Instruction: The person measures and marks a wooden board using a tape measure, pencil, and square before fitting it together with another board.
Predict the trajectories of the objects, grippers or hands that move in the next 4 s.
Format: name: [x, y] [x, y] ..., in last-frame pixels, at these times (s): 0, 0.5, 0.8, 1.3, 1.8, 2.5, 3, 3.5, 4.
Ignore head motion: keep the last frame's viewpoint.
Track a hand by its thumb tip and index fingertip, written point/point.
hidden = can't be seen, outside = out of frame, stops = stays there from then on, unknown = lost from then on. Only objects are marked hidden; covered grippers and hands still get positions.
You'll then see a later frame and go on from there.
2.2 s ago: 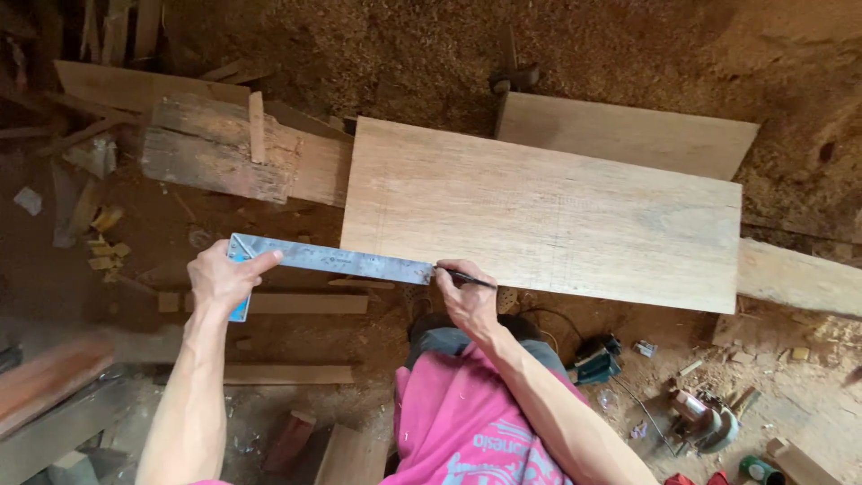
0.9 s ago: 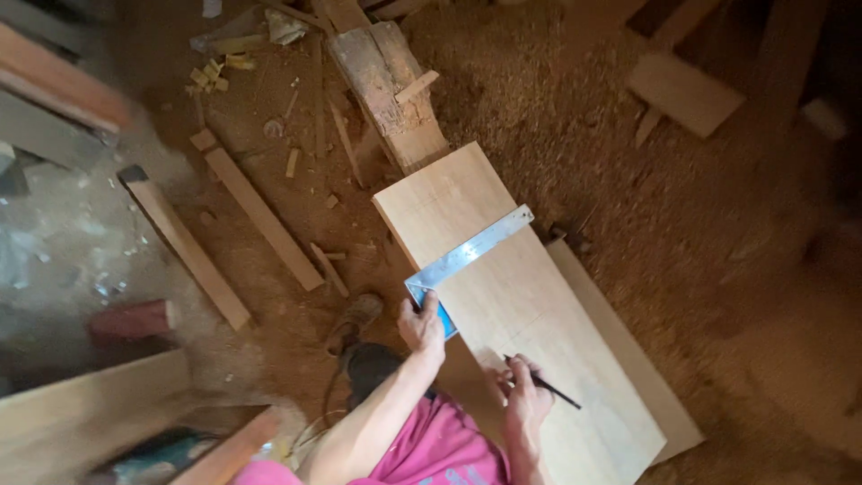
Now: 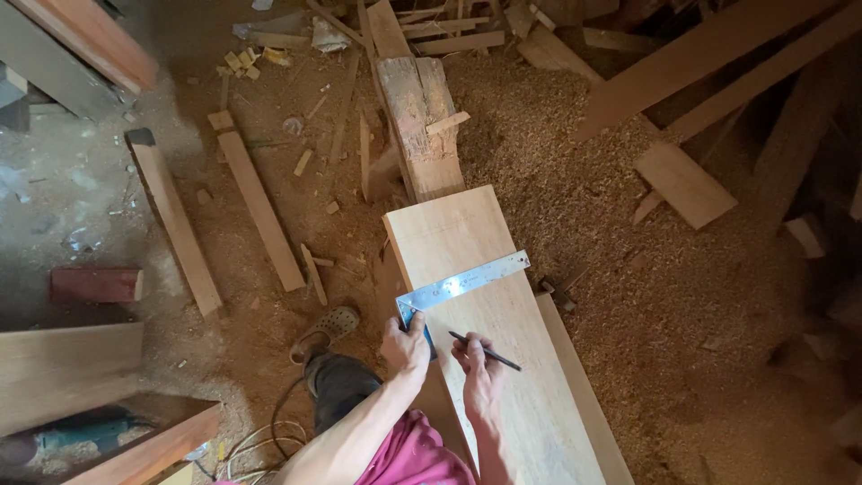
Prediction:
steel try square with blue handle: [448, 288] [447, 288] [450, 289] [463, 284] [523, 401] outside [515, 470] [520, 466] [526, 471]
black pencil: [485, 352] [448, 282] [452, 286] [485, 372] [521, 465] outside outside outside outside
left hand: [419, 313]/[410, 322] [419, 315]/[407, 323] [414, 309]/[408, 323] [425, 317]/[406, 319] [487, 451]/[501, 437] outside [444, 472]/outside stops
right hand: [475, 343]/[467, 339] [436, 280]/[434, 285] [453, 285]/[447, 283] [427, 294]/[426, 293] [512, 458]/[492, 451] outside outside outside outside

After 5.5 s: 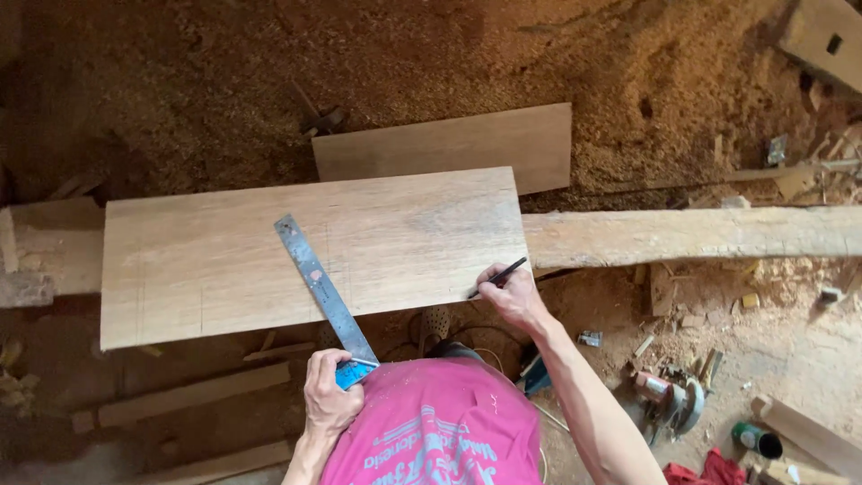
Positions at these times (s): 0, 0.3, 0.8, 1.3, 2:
steel try square with blue handle: [331, 302] [332, 300] [328, 299] [297, 334] [448, 312]
black pencil: [498, 278] [535, 274] [525, 273] [450, 255] [460, 242]
left hand: [348, 379]/[344, 355] [350, 376]/[346, 353] [344, 376]/[339, 354] [320, 389]/[301, 387] [356, 400]/[339, 374]
right hand: [484, 286]/[481, 285] [518, 282]/[517, 281] [510, 280]/[507, 279] [432, 259]/[430, 257] [441, 244]/[450, 260]

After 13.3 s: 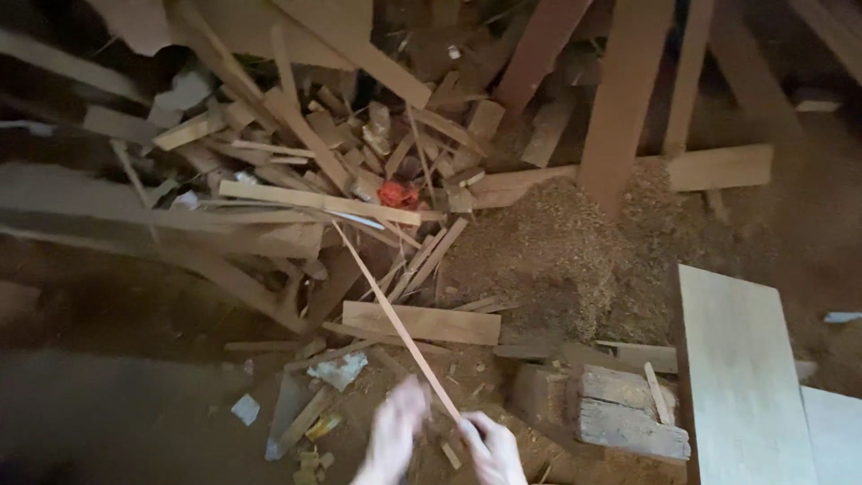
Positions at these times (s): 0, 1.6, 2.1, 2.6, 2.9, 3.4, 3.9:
pale wooden board with pencil marks: [745, 391] [745, 391] [745, 391] [753, 474] [708, 448] [740, 480] [743, 480]
thin wooden strip: [401, 330] outside outside outside outside outside outside
left hand: [408, 403]/[415, 403] outside outside outside outside outside outside

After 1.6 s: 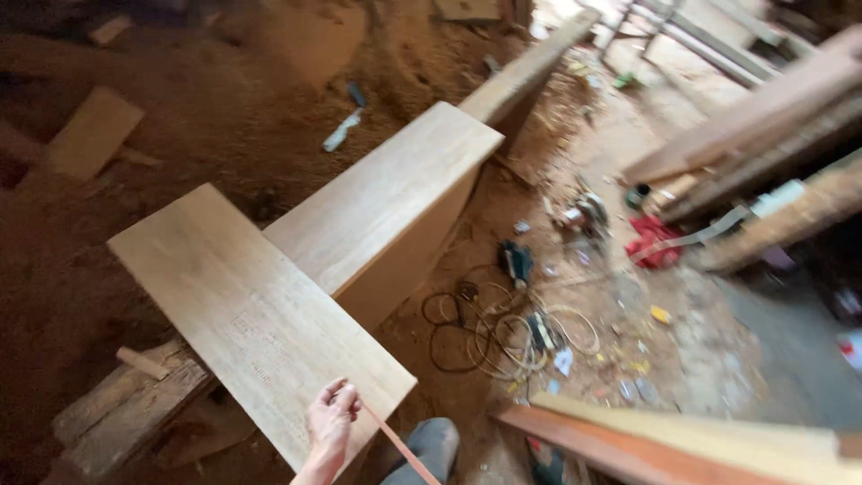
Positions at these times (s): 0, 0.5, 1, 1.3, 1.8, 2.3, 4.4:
pale wooden board with pencil marks: [256, 323] [256, 323] [262, 314] [249, 321] [266, 317] stops
plain pinkish wooden board: [377, 199] [377, 199] [377, 199] [377, 199] [377, 199] [377, 199] [408, 207]
thin wooden strip: [411, 458] [453, 321] [394, 195] [379, 195] [383, 200] [383, 206] [384, 215]
left hand: [352, 387]/[347, 379] [372, 309]/[362, 307] [384, 364]/[376, 382] [378, 393]/[386, 428] [382, 368]/[403, 408] [389, 369]/[403, 400] [317, 291]/[331, 313]

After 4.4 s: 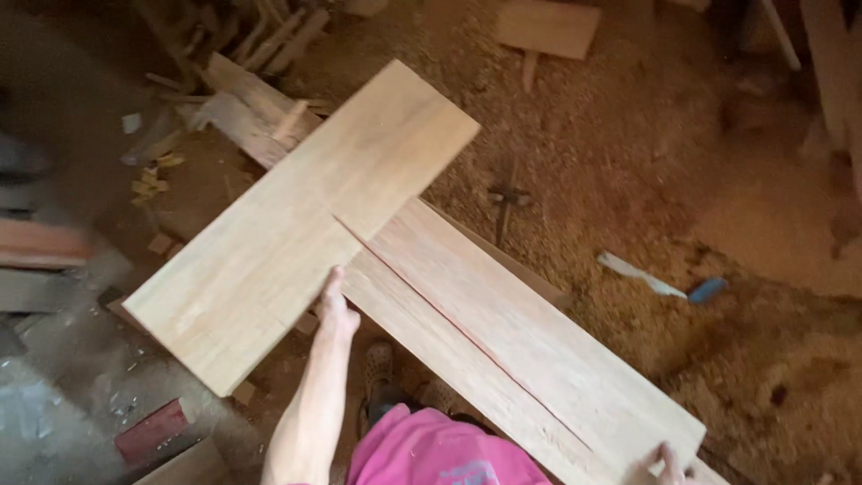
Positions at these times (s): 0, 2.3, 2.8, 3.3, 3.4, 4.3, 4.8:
plain pinkish wooden board: [512, 350] [487, 309] stops
thin wooden strip: [461, 327] [418, 288] [419, 296] [418, 297] [422, 295] stops
left hand: [338, 267]/[333, 283] [497, 372]/[479, 358] [489, 359]/[491, 342] [433, 306]/[399, 276] [429, 304]/[394, 273] [429, 307]/[405, 272] [430, 306]/[407, 272]

